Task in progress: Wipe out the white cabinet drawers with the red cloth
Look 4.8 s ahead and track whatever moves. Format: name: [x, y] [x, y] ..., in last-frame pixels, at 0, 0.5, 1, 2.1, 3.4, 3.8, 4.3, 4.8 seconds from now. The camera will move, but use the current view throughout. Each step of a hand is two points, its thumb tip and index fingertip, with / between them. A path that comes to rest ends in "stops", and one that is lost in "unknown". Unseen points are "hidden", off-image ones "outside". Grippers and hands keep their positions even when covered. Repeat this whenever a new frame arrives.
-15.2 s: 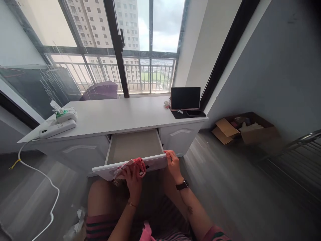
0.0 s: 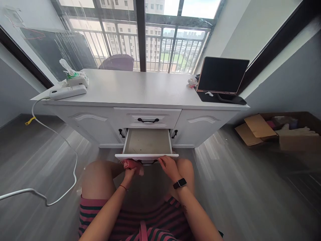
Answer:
red patterned cloth: [132, 165] [132, 161] [132, 157] [146, 176] [125, 190] [121, 187] [119, 198] [113, 178]
white drawer with black handle: [147, 156] [147, 150] [147, 135] [142, 137] stops
right hand: [159, 159]/[158, 160] [151, 157]/[149, 154] [150, 136]/[148, 137] [152, 182]/[154, 173] [136, 208]/[134, 193] [129, 197]/[130, 183] [118, 211]/[118, 199] [113, 201]/[116, 184]

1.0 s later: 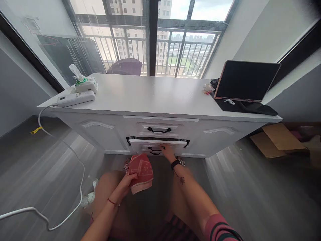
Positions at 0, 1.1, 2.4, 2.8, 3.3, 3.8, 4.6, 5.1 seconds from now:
red patterned cloth: [141, 172] [165, 211] [139, 232] [132, 220] [130, 239] [122, 208] [165, 156] [170, 159]
left hand: [138, 178]/[138, 174] [165, 231]/[164, 198] unknown
right hand: [160, 146]/[158, 147] [174, 225]/[174, 207] outside/[150, 235] outside/[142, 214] outside/[128, 236] outside/[126, 217] [168, 149]/[166, 148] [173, 153]/[170, 150]

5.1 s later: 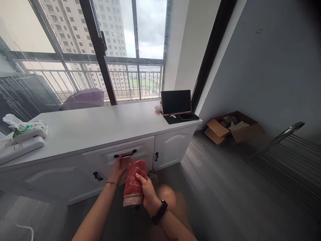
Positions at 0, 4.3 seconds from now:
white drawer with black handle: [124, 153] [123, 190]
left hand: [124, 155]/[125, 155] [124, 197]/[127, 197]
right hand: [135, 174]/[135, 172] [145, 176]/[139, 176]

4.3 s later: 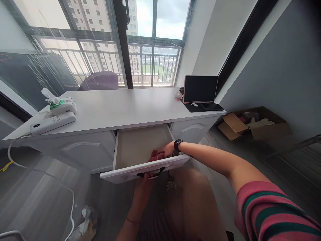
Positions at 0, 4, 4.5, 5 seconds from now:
red patterned cloth: [156, 157] [190, 152] [194, 153] hidden
white drawer with black handle: [146, 167] [142, 141] [141, 134] [141, 135]
left hand: [147, 172]/[150, 173] [145, 143]/[144, 144] [143, 135]/[143, 136] [146, 151]/[145, 149]
right hand: [165, 158]/[158, 157] [188, 152]/[190, 152] [191, 153]/[193, 153] unknown

